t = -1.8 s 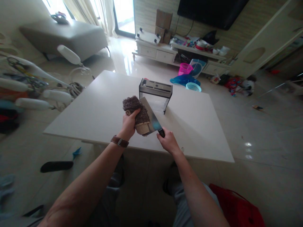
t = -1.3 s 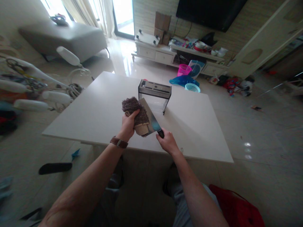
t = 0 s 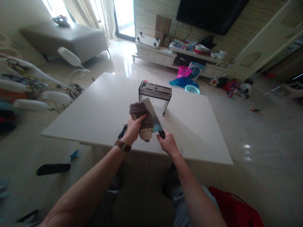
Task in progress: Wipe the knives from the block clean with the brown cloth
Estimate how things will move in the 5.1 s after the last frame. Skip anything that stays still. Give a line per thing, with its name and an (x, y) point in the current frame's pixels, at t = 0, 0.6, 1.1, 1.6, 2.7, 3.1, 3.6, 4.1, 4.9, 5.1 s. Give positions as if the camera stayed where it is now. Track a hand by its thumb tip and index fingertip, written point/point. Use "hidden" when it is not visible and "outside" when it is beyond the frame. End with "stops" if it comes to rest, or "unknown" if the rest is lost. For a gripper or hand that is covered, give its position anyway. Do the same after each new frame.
brown cloth: (142, 117) (146, 121) (147, 121) (147, 122) (147, 121) (147, 122) (151, 125) stops
steel cleaver with black handle: (154, 119) (157, 116) (157, 115) (157, 116) (157, 116) (157, 116) (158, 110) stops
left hand: (146, 115)/(143, 112) (151, 118)/(148, 114) (152, 118)/(148, 114) (151, 118)/(148, 114) (151, 118)/(148, 114) (152, 118)/(148, 115) (157, 123)/(154, 118) stops

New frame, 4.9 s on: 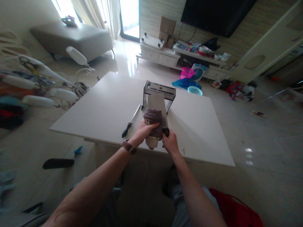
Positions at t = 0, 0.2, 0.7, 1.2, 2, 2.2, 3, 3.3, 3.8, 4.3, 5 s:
brown cloth: (153, 124) (154, 123) (155, 123) (155, 123) (155, 123) (155, 123) (149, 117) stops
left hand: (160, 123)/(156, 118) (161, 122)/(156, 117) (162, 122)/(157, 117) (162, 122)/(157, 116) (161, 122)/(157, 117) (161, 121)/(157, 116) (154, 115)/(150, 112) stops

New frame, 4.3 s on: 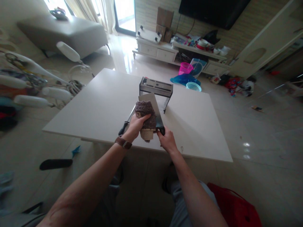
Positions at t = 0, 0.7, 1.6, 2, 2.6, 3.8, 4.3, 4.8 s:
brown cloth: (146, 117) (146, 117) (133, 109) (133, 109) (150, 122) (152, 124) (147, 117) (136, 110)
steel cleaver with black handle: (156, 113) (156, 113) (150, 120) (150, 120) (159, 110) (161, 107) (158, 110) (152, 117)
left hand: (151, 115)/(148, 111) (151, 115)/(148, 111) (136, 106)/(134, 104) (137, 106)/(134, 104) (157, 120)/(154, 115) (158, 127)/(158, 119) (154, 116)/(150, 112) (141, 106)/(137, 104)
right hand: (157, 129)/(157, 130) (157, 130)/(157, 131) (157, 136)/(158, 137) (156, 136)/(157, 137) (160, 131)/(159, 130) (162, 129)/(164, 130) (159, 129)/(160, 130) (158, 134)/(158, 135)

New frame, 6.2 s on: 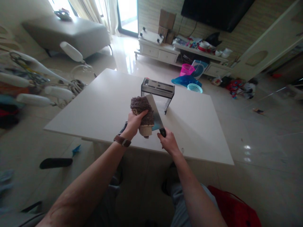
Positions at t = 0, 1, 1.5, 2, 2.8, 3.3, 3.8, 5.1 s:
brown cloth: (143, 113) (151, 121) (156, 126) (156, 124) stops
steel cleaver with black handle: (156, 115) (160, 110) (163, 107) (165, 108) (173, 109) (164, 107) stops
left hand: (148, 110)/(144, 107) (159, 120)/(154, 114) (163, 126)/(159, 120) (162, 124)/(158, 118) (159, 119)/(157, 115) (161, 122)/(158, 116) stops
right hand: (158, 133)/(160, 134) (161, 131)/(161, 132) (165, 128)/(165, 130) (165, 129)/(166, 130) (167, 124)/(169, 127) (163, 128)/(165, 130) stops

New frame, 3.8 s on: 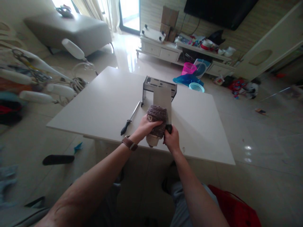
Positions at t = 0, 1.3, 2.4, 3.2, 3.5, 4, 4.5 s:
brown cloth: (157, 123) (157, 123) (152, 118) (130, 105) (137, 107) (154, 124) (149, 111)
steel cleaver with black handle: (164, 106) (165, 106) (162, 109) (151, 117) (154, 116) (163, 106) (176, 103)
left hand: (163, 122)/(158, 115) (163, 122)/(159, 116) (158, 115)/(154, 110) (134, 101)/(131, 99) (142, 104)/(139, 101) (161, 124)/(159, 118) (149, 107)/(151, 105)
right hand: (164, 128)/(166, 130) (164, 128)/(165, 130) (162, 129)/(162, 129) (158, 134)/(160, 136) (159, 133)/(161, 135) (163, 129)/(164, 131) (175, 123)/(173, 126)

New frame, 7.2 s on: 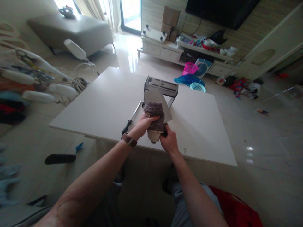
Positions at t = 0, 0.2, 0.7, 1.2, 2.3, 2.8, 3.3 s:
left hand: (161, 117)/(158, 111) (159, 119)/(158, 112) (163, 122)/(160, 115) (160, 123)/(158, 116) (162, 121)/(158, 115) (161, 119)/(157, 113) (159, 117)/(154, 113)

